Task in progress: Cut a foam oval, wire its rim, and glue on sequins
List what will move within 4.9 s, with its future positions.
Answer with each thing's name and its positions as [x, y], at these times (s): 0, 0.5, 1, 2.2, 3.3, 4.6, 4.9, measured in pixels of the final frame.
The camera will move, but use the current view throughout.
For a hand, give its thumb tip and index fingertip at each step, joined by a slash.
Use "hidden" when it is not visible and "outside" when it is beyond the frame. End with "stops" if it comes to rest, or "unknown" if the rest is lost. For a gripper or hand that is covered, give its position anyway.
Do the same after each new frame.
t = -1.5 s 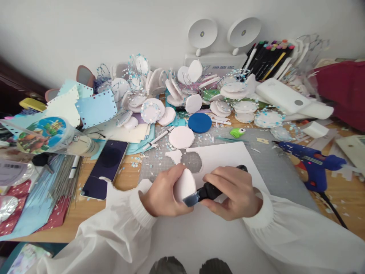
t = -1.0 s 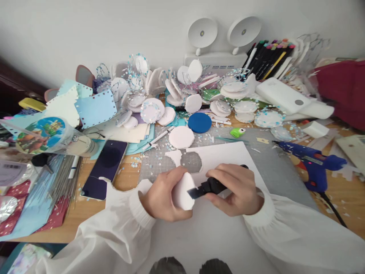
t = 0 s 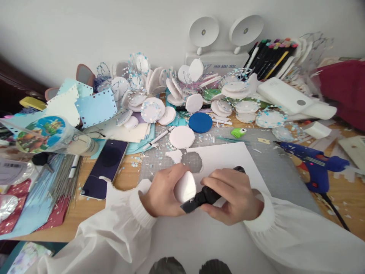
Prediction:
black utility knife: [212, 192] [213, 189] [213, 187] [219, 201] [213, 185] [214, 188] [217, 185]
left hand: [197, 201]/[190, 179] [193, 198]/[188, 178] [185, 199]/[187, 181] [195, 201]/[198, 179] [189, 195]/[193, 171] [189, 199]/[191, 182] [184, 199]/[189, 182]
right hand: [203, 206]/[204, 187] [203, 203]/[204, 184] [205, 200]/[205, 182] [204, 189]/[201, 183] [199, 198]/[208, 187] [199, 202]/[208, 188] [202, 197]/[211, 184]

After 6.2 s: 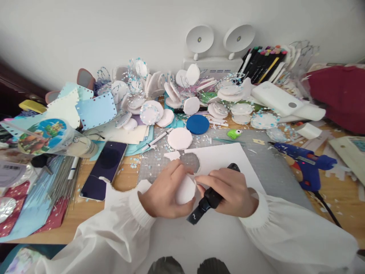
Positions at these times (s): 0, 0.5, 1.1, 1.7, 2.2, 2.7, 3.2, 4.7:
white foam oval: [185, 190] [186, 190] [183, 178] [180, 182] [181, 183] [178, 186] [180, 184] [181, 180]
black utility knife: [213, 196] [214, 196] [216, 186] [209, 184] [206, 186] [215, 179] [211, 184] [212, 179]
left hand: [189, 197]/[196, 177] [194, 196]/[196, 179] [187, 188]/[191, 164] [189, 190]/[190, 171] [194, 193]/[190, 173] [186, 193]/[189, 176] [187, 196]/[190, 171] [188, 196]/[186, 164]
right hand: [202, 184]/[197, 182] [202, 184]/[198, 184] [210, 174]/[207, 175] [197, 194]/[204, 185] [194, 199]/[202, 186] [203, 187]/[208, 178] [202, 195]/[207, 184] [199, 189]/[206, 179]

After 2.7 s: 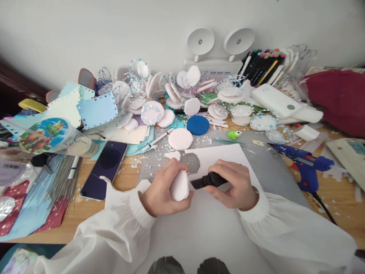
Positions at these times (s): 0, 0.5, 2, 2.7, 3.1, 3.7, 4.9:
white foam oval: [180, 186] [181, 184] [183, 180] [182, 180] [183, 182] [184, 179] [196, 181]
left hand: [187, 193]/[190, 176] [188, 196]/[191, 171] [189, 196]/[187, 164] [190, 196]/[185, 167] [189, 199]/[185, 169] [187, 196]/[190, 167] [199, 209]/[198, 166]
right hand: [204, 187]/[209, 178] [203, 195]/[208, 184] [200, 189]/[207, 180] [200, 188]/[207, 179] [200, 187]/[207, 179] [203, 186]/[203, 174] [208, 198]/[202, 178]

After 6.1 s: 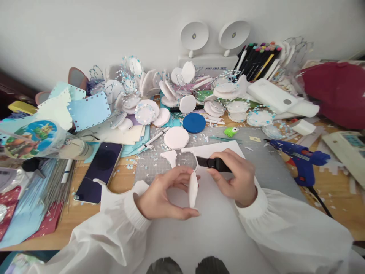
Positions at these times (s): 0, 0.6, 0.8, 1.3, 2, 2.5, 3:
white foam oval: [193, 190] [181, 177] [179, 176] [181, 177] [181, 178] [183, 176] [196, 160]
black utility knife: [220, 164] [210, 182] [210, 180] [210, 180] [217, 165] [212, 181] [219, 177]
left hand: [196, 217]/[196, 171] [182, 192]/[182, 162] [183, 191]/[179, 163] [186, 192]/[180, 162] [187, 192]/[180, 162] [189, 193]/[182, 161] [162, 164]/[169, 179]
right hand: [207, 169]/[210, 163] [198, 193]/[200, 177] [197, 189]/[200, 175] [199, 188]/[201, 176] [206, 169]/[209, 164] [201, 190]/[199, 171] [207, 168]/[208, 169]

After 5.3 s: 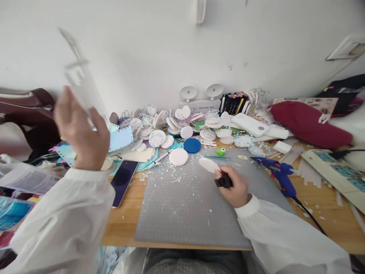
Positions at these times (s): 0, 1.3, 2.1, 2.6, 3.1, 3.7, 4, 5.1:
white foam oval: [209, 165] [196, 177] [197, 174] stops
black utility knife: [225, 180] [220, 188] [223, 179] stops
thin white wires: hidden hidden hidden hidden [166, 242] [199, 198] [223, 190] [222, 190]
dark smartphone: [122, 181] [122, 181] [122, 181] [122, 181] [122, 181] [122, 181] [122, 181] [131, 176]
right hand: [216, 173]/[217, 173] [202, 192]/[200, 179] [202, 179]/[205, 170] [210, 182]/[206, 177] [186, 219]/[168, 213] [198, 198]/[194, 210] [221, 189]/[218, 201] [218, 190]/[218, 203]

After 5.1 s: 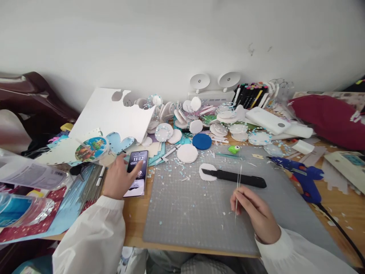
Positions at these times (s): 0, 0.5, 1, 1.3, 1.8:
left hand: [142, 164]/[128, 156] [121, 169]/[125, 158] [116, 184]/[126, 171] [120, 194]/[131, 182] [129, 184]/[138, 172]

